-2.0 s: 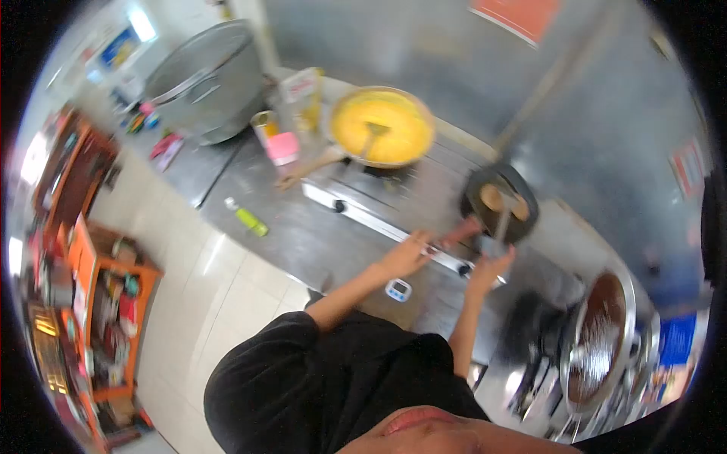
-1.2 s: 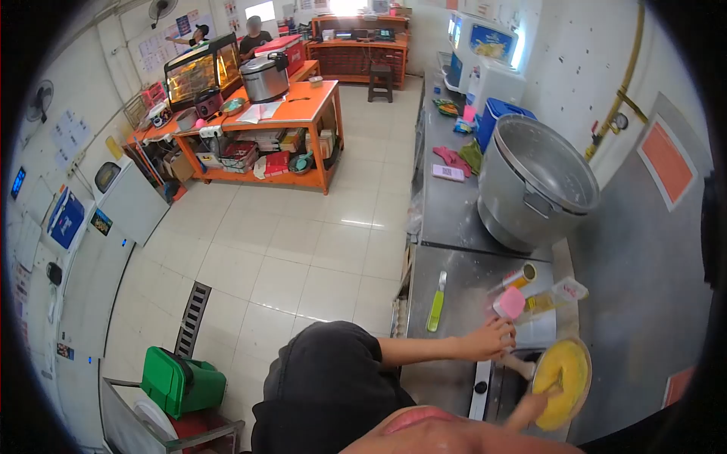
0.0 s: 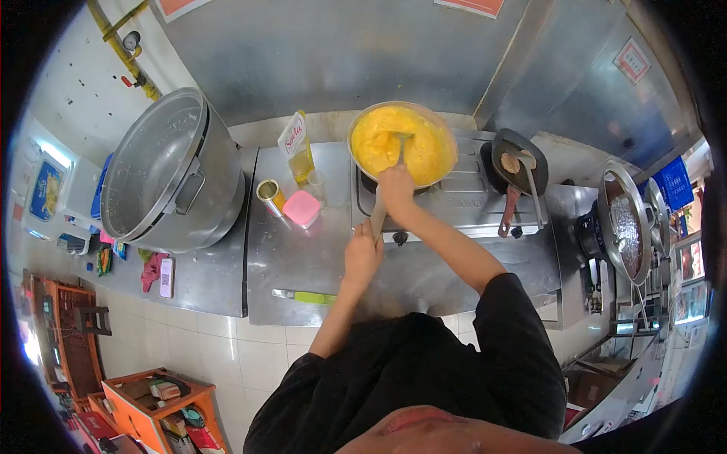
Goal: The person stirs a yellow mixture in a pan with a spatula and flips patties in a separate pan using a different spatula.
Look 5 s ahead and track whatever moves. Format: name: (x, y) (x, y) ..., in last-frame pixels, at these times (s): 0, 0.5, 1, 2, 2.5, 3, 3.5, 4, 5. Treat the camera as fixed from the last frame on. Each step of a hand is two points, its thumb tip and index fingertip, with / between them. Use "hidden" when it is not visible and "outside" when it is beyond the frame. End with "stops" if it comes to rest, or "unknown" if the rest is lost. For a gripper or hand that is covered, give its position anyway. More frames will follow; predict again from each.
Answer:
metal slotted spatula: (402, 153) (440, 178) (433, 155) hidden hidden hidden (397, 149) (437, 182) (439, 174)
left hand: (380, 233)/(368, 218) (383, 230)/(373, 216) (381, 229)/(371, 216) (379, 227)/(373, 214) (385, 224)/(381, 210) (385, 231)/(373, 225) (381, 233)/(367, 224) (379, 232)/(369, 222) (381, 229)/(369, 218)
right hand: (388, 176)/(390, 175) (484, 191)/(485, 190) (447, 164)/(449, 167) (310, 186)/(299, 178) (322, 177)/(314, 170) (404, 179)/(402, 172) (401, 171)/(412, 172) (464, 187)/(479, 188) (453, 192)/(462, 195)

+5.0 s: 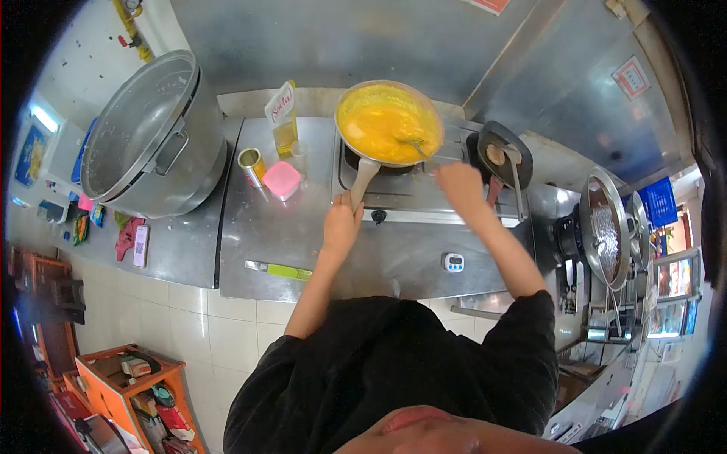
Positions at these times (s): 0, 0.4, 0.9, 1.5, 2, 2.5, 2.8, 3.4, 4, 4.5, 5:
metal slotted spatula: (424, 155) (441, 155) (424, 121) (393, 98) (384, 109) (429, 116) (459, 123) (412, 151) (422, 158) (430, 164) (428, 149)
beige frying pan with yellow mixture: (389, 124) (389, 124) (385, 123) (384, 129) (389, 130) (391, 131) (402, 125) (406, 124) (397, 139) (384, 141) (391, 134)
left hand: (361, 202)/(350, 190) (361, 202)/(349, 189) (358, 204)/(348, 190) (356, 204)/(345, 198) (363, 206)/(351, 199) (368, 213)/(362, 209) (375, 212)/(364, 196) (371, 210)/(361, 196) (376, 217)/(371, 211) (376, 216)/(362, 202) (369, 213)/(362, 201)
right hand: (437, 170)/(446, 175) (457, 147)/(459, 144) (438, 148)/(438, 143) (431, 108)/(429, 95) (428, 108)/(415, 99) (470, 66)/(467, 70) (485, 93)/(498, 86) (450, 159)/(450, 160) (379, 154)/(385, 143) (442, 169)/(452, 166) (443, 155)/(448, 159)

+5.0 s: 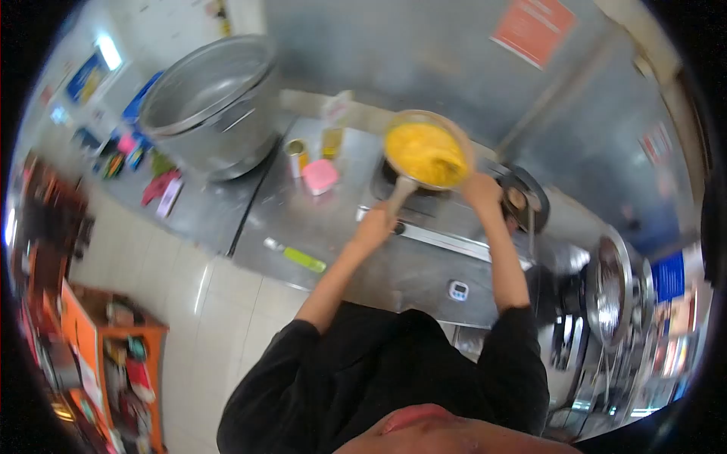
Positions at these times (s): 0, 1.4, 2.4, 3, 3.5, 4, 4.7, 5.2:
metal slotted spatula: (457, 170) (456, 154) (437, 160) (464, 184) (481, 172) (442, 157) (433, 188) (433, 188)
beige frying pan with yellow mixture: (428, 151) (444, 149) (443, 147) (443, 150) (444, 152) (445, 152) (433, 168) (434, 177)
right hand: (469, 177)/(472, 183) (453, 169)/(451, 171) (430, 178)/(429, 181) (463, 201)/(467, 205) (480, 185)/(479, 186) (439, 173)/(438, 175) (502, 225)/(501, 227) (504, 263)/(504, 266)

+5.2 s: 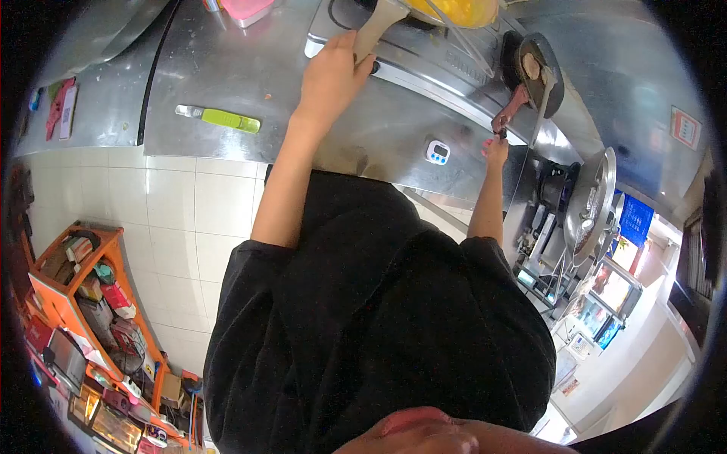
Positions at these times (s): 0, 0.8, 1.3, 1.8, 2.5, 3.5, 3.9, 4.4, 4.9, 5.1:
metal slotted spatula: (457, 34) (457, 34) (460, 3) (468, 6) (478, 10) outside (467, 37) (472, 49) outside (481, 5)
beige frying pan with yellow mixture: (449, 8) (455, 8) outside outside outside outside outside outside outside outside
right hand: (496, 132)/(494, 134) (504, 136)/(490, 138) (463, 46)/(471, 19) (510, 69)/(504, 55) (479, 20)/(479, 22) outside (491, 39)/(481, 29) (495, 38)/(493, 42) outside (463, 20)/(465, 24)

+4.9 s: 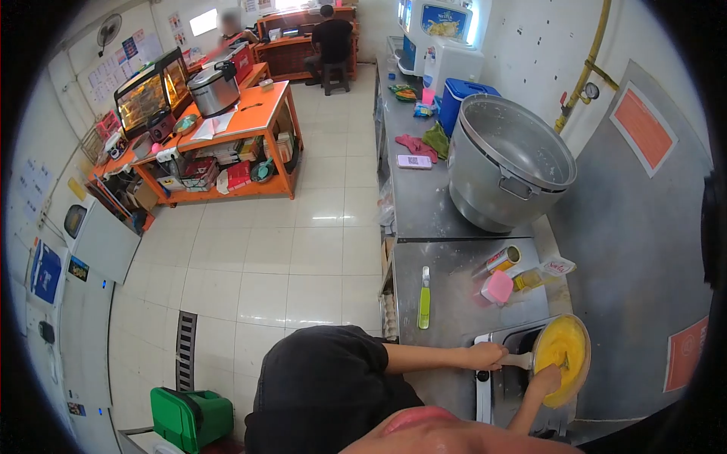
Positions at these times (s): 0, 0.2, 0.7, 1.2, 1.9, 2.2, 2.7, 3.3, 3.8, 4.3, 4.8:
metal slotted spatula: (562, 364) (555, 378) (549, 396) (547, 391) (538, 377) (536, 391) (563, 362) (552, 387) (567, 386) (549, 376) (555, 385)
right hand: (551, 367)/(547, 370) (543, 389)/(541, 392) (554, 411)/(551, 421) (542, 398)/(540, 407) (538, 393)/(537, 402) (548, 424)/(548, 435) (557, 368)/(556, 376) (554, 405)/(555, 409) (562, 401)/(559, 404) (544, 394)/(544, 399) (548, 399)/(545, 406)

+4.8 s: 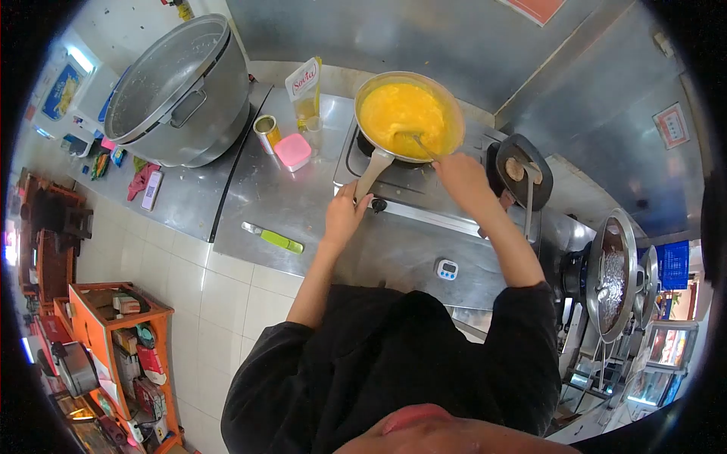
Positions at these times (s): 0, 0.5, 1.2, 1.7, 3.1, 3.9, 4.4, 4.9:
metal slotted spatula: (425, 148) (435, 141) (440, 155) (417, 116) (386, 117) (437, 143) (460, 149) (438, 110)
right hand: (437, 164)/(446, 168) (440, 161)/(444, 165) (457, 168)/(462, 172) (426, 128)/(433, 132) (388, 135)/(383, 142) (450, 167)/(455, 169) (481, 160)/(484, 160) (453, 133)/(452, 121)

